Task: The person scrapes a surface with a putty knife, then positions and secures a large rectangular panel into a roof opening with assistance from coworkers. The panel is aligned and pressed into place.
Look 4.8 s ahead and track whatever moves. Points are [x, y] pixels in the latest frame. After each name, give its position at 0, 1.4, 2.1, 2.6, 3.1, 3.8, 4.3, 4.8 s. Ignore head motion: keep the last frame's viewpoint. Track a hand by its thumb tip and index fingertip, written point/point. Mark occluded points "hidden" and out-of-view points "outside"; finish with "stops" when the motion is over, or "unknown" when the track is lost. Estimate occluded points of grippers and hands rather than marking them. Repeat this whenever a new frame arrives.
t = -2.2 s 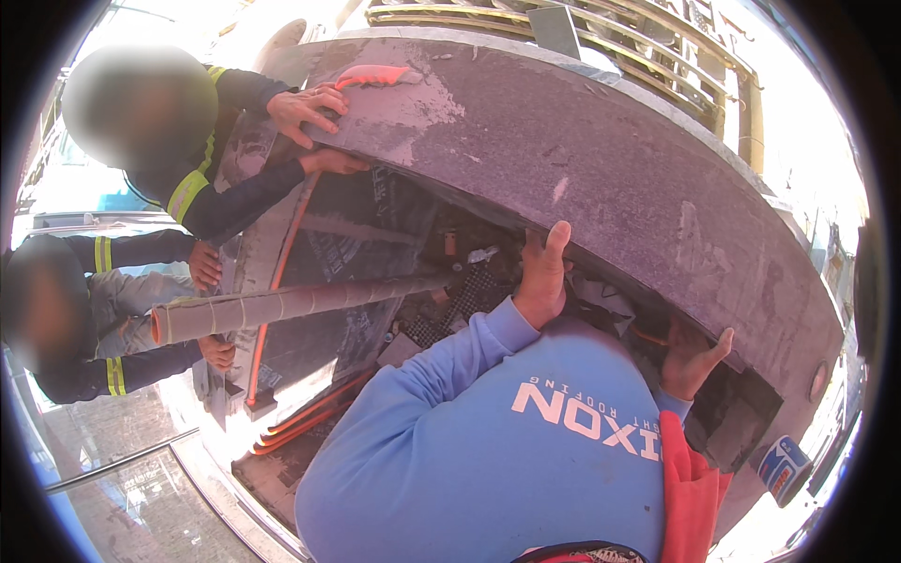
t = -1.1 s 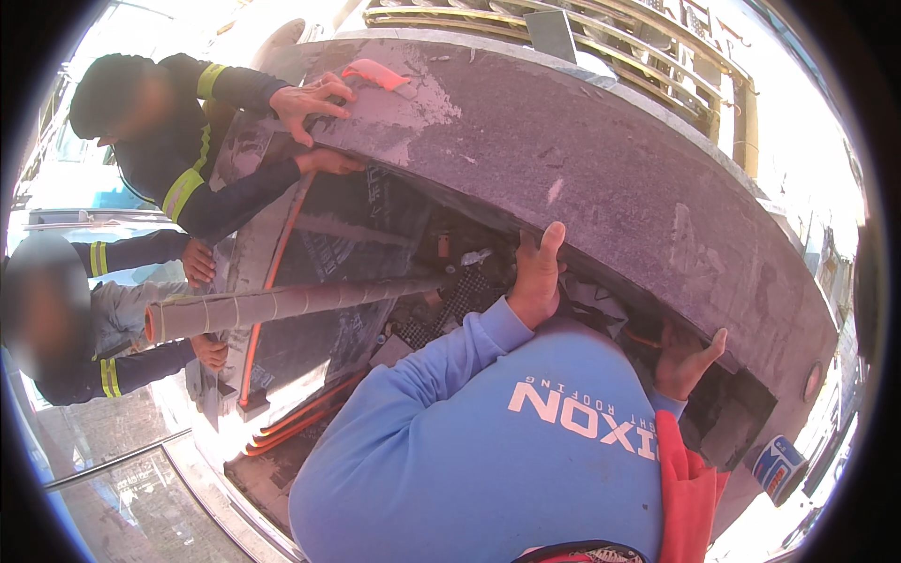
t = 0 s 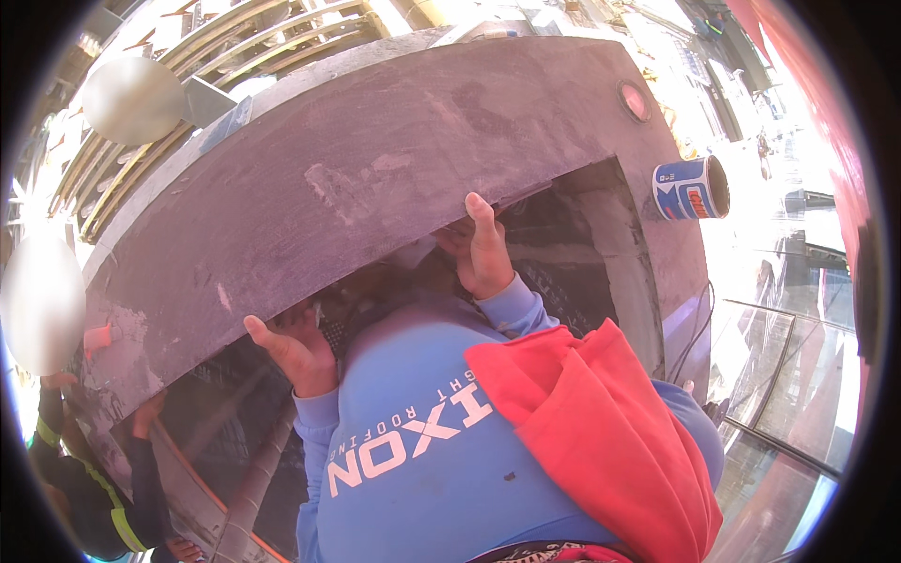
left hand: [241, 324]/[259, 286] [236, 328]/[258, 289] [235, 332]/[259, 289] [296, 311]/[235, 314] [295, 307]/[235, 305] [277, 326]/[256, 292] [236, 314]/[259, 278] [241, 314]/[259, 282]
right hand: [474, 194]/[453, 192] [459, 196]/[445, 197] [459, 208]/[445, 197] [449, 201]/[437, 220] [445, 197]/[433, 208] [456, 202]/[441, 215] [464, 196]/[447, 197] [469, 188]/[451, 190]

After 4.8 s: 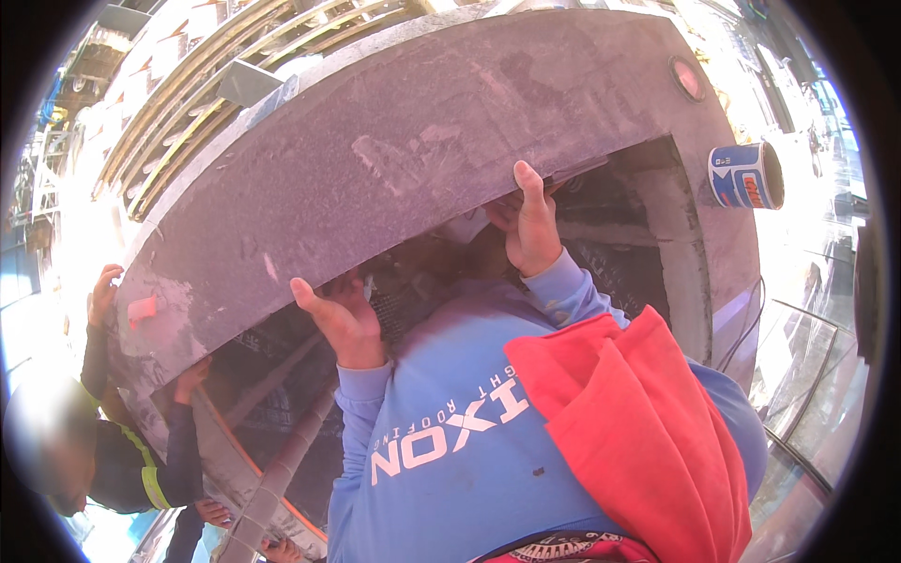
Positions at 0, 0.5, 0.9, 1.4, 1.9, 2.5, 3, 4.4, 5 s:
long narrow gray panel: [411, 241] [411, 239] [409, 239] [412, 239] [426, 233] [421, 232] [430, 226] [422, 229] [423, 230]
left hand: [287, 283]/[308, 252] [293, 279]/[314, 258] [296, 275]/[316, 254] [296, 277]/[313, 258] [284, 285]/[307, 254] [293, 282]/[299, 256] [289, 284]/[312, 251] [323, 279]/[290, 260] [305, 279]/[297, 249]
right hand: [523, 162]/[505, 164] [530, 161]/[508, 164] [536, 161]/[510, 158] [537, 157]/[506, 156] [513, 167]/[500, 170] [499, 168]/[493, 178] [509, 162]/[500, 189] [502, 163]/[489, 194] [492, 162]/[492, 190]

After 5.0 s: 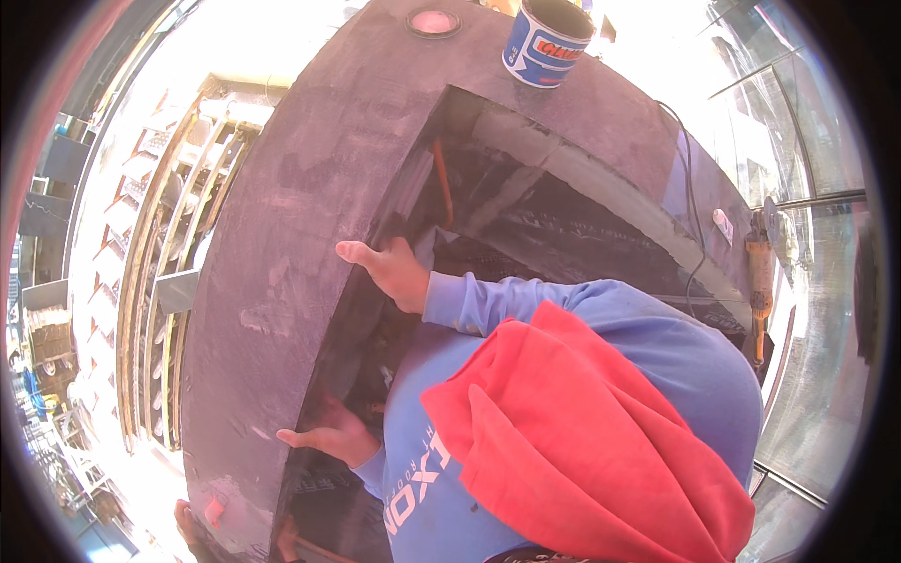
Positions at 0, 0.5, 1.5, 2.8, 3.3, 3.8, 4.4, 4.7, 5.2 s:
long narrow gray panel: [345, 331] [344, 324] [346, 326] [335, 329] [336, 329] [337, 338] [341, 331] [340, 333] [329, 346]
left hand: [292, 424]/[281, 404] [292, 416]/[289, 393] [326, 399]/[280, 424] [330, 399]/[283, 421] [328, 397]/[281, 417] [319, 406]/[281, 415] [279, 434]/[291, 399] [281, 436]/[296, 395] [284, 429]/[294, 395]

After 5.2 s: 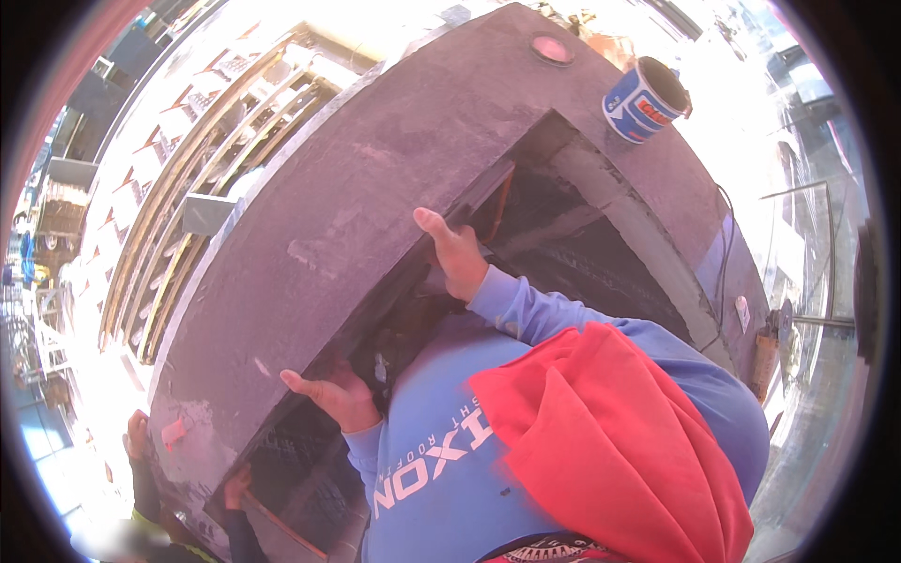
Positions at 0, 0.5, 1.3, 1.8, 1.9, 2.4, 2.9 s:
long narrow gray panel: [369, 298] [379, 298] [363, 320] stops
left hand: [290, 361]/[306, 334] [284, 368]/[306, 343] [332, 392]/[324, 387] [317, 400]/[276, 411] stops
right hand: [429, 206]/[433, 232] [436, 206]/[435, 218] [457, 192]/[439, 205] [463, 183]/[447, 209] [461, 183]/[444, 208] [463, 185]/[446, 209] [466, 186]/[453, 201]

